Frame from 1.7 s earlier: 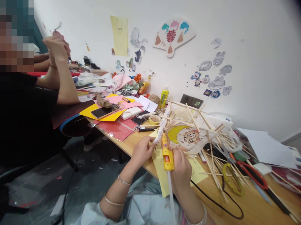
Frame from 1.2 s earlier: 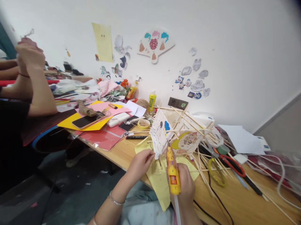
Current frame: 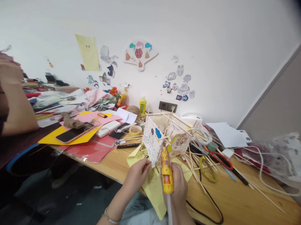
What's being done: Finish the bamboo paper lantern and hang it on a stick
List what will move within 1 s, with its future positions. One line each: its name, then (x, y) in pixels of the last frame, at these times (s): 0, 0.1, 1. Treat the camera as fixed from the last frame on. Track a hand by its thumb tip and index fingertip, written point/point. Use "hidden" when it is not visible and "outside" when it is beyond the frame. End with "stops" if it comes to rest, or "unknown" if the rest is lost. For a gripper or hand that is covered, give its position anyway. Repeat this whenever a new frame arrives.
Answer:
yellow hot glue gun: (166, 171) (167, 170) (178, 186)
right hand: (167, 169)/(166, 168) (167, 168)/(166, 168) (173, 184)/(176, 177)

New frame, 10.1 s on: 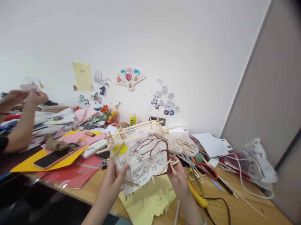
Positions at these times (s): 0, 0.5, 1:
right hand: (172, 167)/(170, 157) (167, 165)/(168, 157) (163, 169)/(167, 156)

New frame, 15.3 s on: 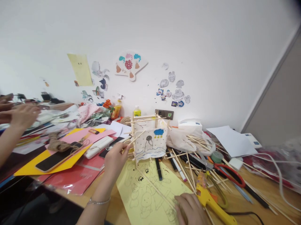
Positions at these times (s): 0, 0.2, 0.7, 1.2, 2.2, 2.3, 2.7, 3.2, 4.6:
scissors with red and yellow handles: (219, 173) (219, 173) (219, 173) (216, 173) (163, 162) (160, 162) (162, 169) (165, 171) (167, 174)
short bamboo stick: (133, 140) (133, 138) (135, 136) (136, 138) (136, 139) (137, 141) (146, 147) (155, 155) (165, 162)
left hand: (129, 145)/(127, 150) (129, 146)/(126, 149) (129, 145)/(126, 147) (129, 145)/(128, 149) (130, 146)/(128, 150) (130, 147)/(129, 152) (139, 154)/(136, 163) (147, 161)/(144, 170) (135, 139)/(155, 142)
right hand: (179, 204)/(173, 199) (202, 208)/(197, 198) (225, 185)/(225, 175) (222, 180)/(218, 164) (161, 171)/(163, 161) (159, 172)/(161, 162) (159, 181)/(161, 168) (160, 185)/(160, 166) (165, 176)/(173, 159)

